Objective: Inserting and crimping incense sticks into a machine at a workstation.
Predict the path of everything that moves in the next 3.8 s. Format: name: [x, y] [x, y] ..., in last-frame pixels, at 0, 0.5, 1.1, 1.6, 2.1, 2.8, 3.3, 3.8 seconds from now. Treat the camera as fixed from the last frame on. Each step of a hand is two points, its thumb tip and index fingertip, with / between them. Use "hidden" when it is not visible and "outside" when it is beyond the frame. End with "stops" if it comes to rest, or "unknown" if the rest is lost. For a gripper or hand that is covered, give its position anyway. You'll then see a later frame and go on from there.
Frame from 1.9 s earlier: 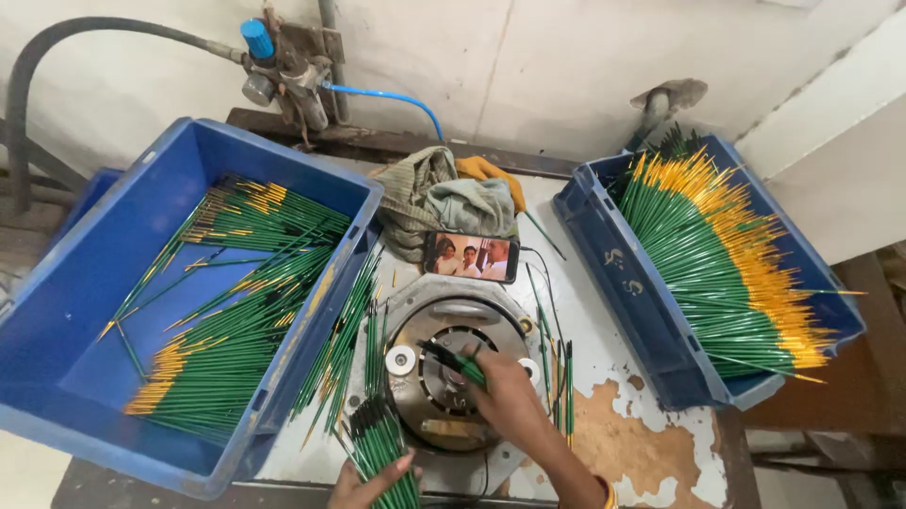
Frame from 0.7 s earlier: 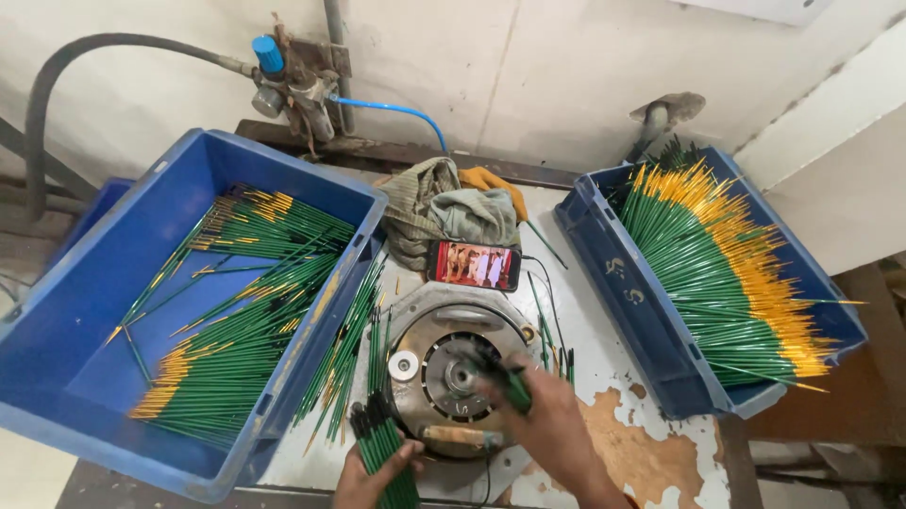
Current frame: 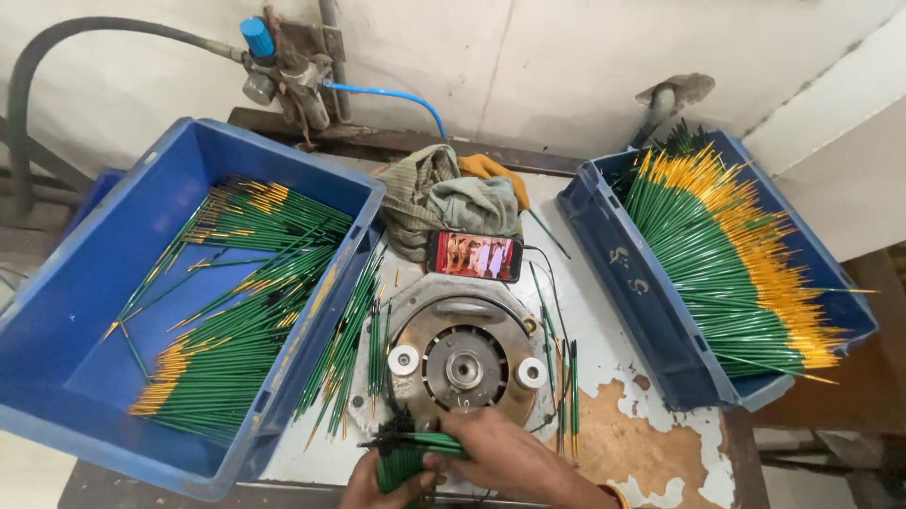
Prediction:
bundle of green sticks with yellow tips: [436, 444] [457, 364] [497, 380] [489, 405] [499, 401] [502, 428] [579, 390] [722, 323]
bundle of green sticks with yellow tips: [398, 464] [388, 462] [418, 465] [415, 468] [423, 473] [400, 476] [367, 468] [337, 461]
left hand: [429, 475]/[425, 446] [405, 450]/[402, 440] [437, 457]/[431, 436] [454, 467]/[442, 425] [459, 475]/[450, 431] [419, 459]/[409, 432] unknown
right hand: [432, 463]/[449, 445] [479, 379]/[474, 349] [470, 399]/[482, 402] [470, 395]/[460, 380] [477, 402]/[472, 391] [478, 430]/[475, 418] [585, 413]/[587, 389] [690, 352]/[692, 300]

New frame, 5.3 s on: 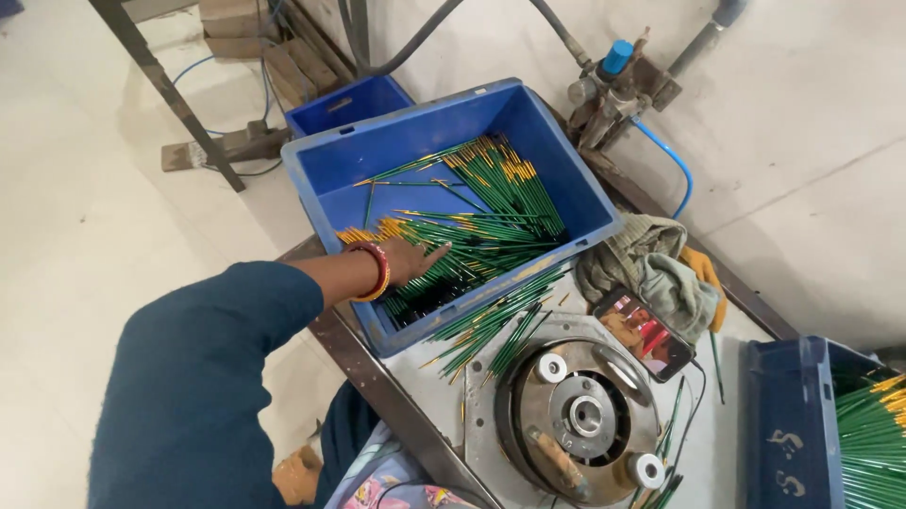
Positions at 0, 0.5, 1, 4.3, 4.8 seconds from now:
bundle of green sticks with yellow tips: [413, 264] [453, 186] [397, 208] [496, 472] outside
left hand: [406, 269]/[452, 241] [472, 199]/[484, 190] [431, 226]/[440, 211] [524, 440]/[521, 415] [562, 503]/[572, 463]

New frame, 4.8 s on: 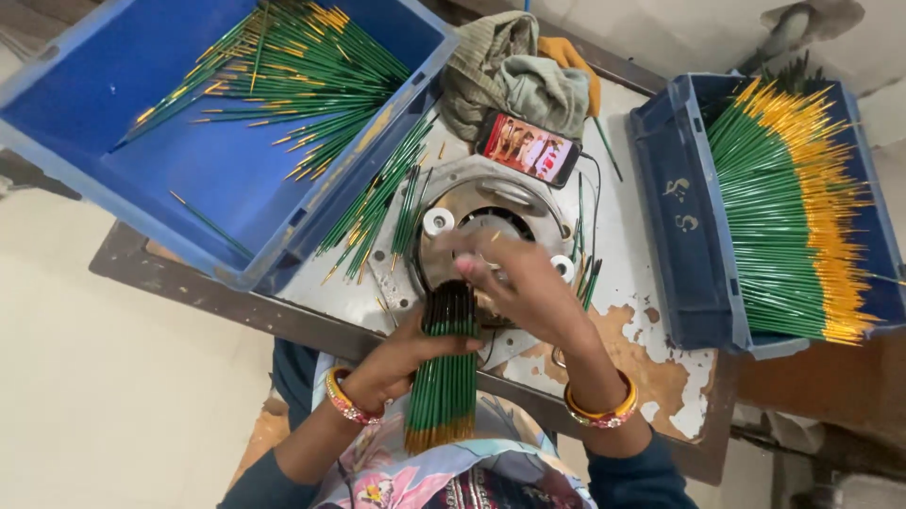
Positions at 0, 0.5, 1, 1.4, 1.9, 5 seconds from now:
bundle of green sticks with yellow tips: [444, 368] [433, 354] [418, 344] [412, 347] [422, 330] [433, 278]
small bunch of green sticks: hidden hidden [590, 273] [529, 258] [495, 308] hidden
left hand: [472, 347]/[476, 305] [463, 335]/[453, 289] [431, 305]/[441, 305] [425, 332]/[428, 314] [454, 340]/[458, 317] [441, 288]/[427, 279]
right hand: [446, 284]/[429, 262] [478, 321]/[477, 312] [614, 263]/[603, 266] [523, 253]/[520, 254] [488, 317]/[488, 312] unknown

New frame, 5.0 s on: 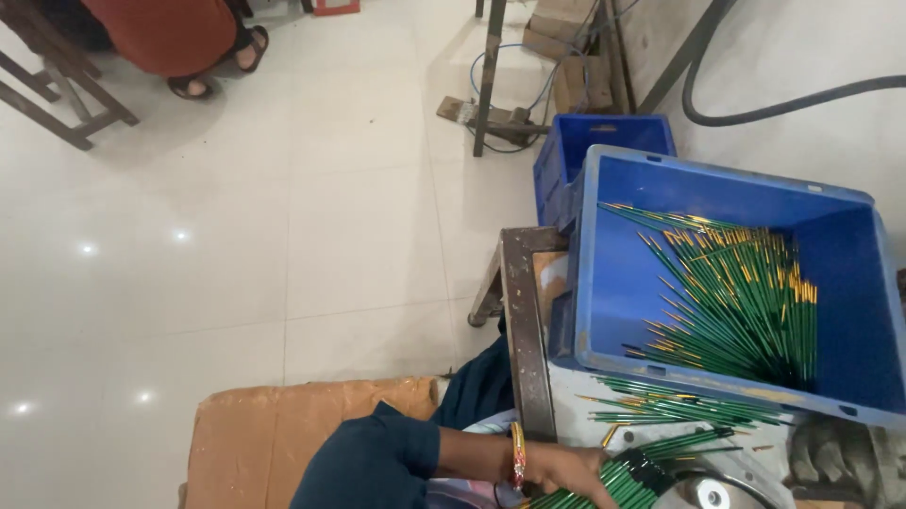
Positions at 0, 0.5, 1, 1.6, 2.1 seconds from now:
bundle of green sticks with yellow tips: [602, 488] [648, 488] [596, 500] outside outside
left hand: [603, 505]/[592, 478] [637, 508]/[637, 486] outside outside outside

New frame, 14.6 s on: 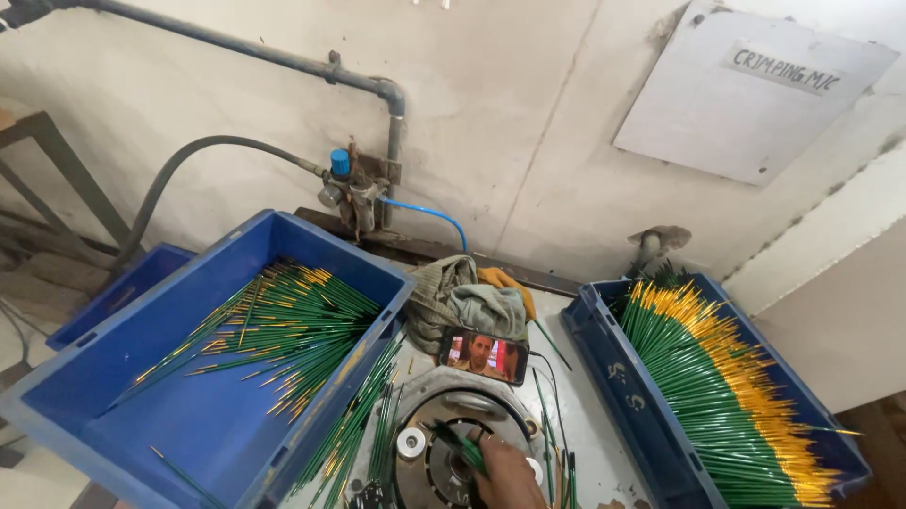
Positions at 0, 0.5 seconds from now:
small bunch of green sticks: [464, 448] [500, 448]
right hand: [472, 464]/[474, 435] [496, 473]/[502, 429]

